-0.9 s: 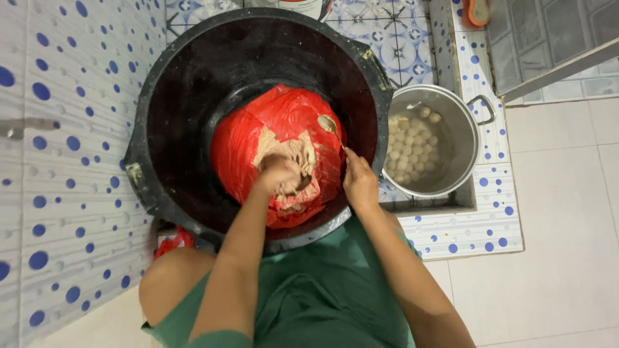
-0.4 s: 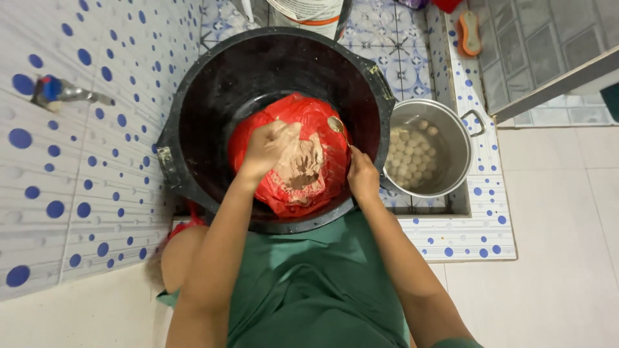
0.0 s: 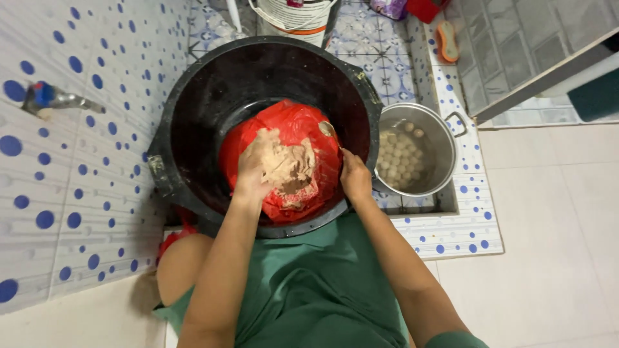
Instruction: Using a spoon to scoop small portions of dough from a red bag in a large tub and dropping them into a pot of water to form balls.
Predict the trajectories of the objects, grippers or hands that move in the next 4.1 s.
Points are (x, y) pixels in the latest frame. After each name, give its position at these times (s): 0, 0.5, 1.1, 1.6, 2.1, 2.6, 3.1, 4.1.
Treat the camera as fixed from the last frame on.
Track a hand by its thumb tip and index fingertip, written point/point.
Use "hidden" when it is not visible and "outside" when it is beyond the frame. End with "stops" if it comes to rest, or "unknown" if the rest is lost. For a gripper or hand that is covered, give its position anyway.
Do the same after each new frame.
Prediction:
metal spoon: (334, 137) (335, 136) (334, 136) (333, 137) (333, 137) (333, 137) (331, 138) (300, 134)
handful of beige dough: (268, 148) (268, 149) (275, 149) (280, 150) (271, 150) (278, 148) (283, 150) (286, 148)
left hand: (263, 131)/(275, 131) (292, 148)/(278, 149) (296, 146)/(289, 139) (306, 158)/(295, 149) (294, 152)/(286, 144) (280, 142)/(289, 150) (304, 155)/(297, 148) (307, 148)/(300, 149)
right hand: (346, 157)/(343, 150) (347, 157)/(344, 149) (347, 158)/(344, 149) (346, 157)/(343, 150) (346, 158)/(342, 150) (346, 158)/(343, 149) (346, 158)/(341, 151) (332, 156)/(322, 147)

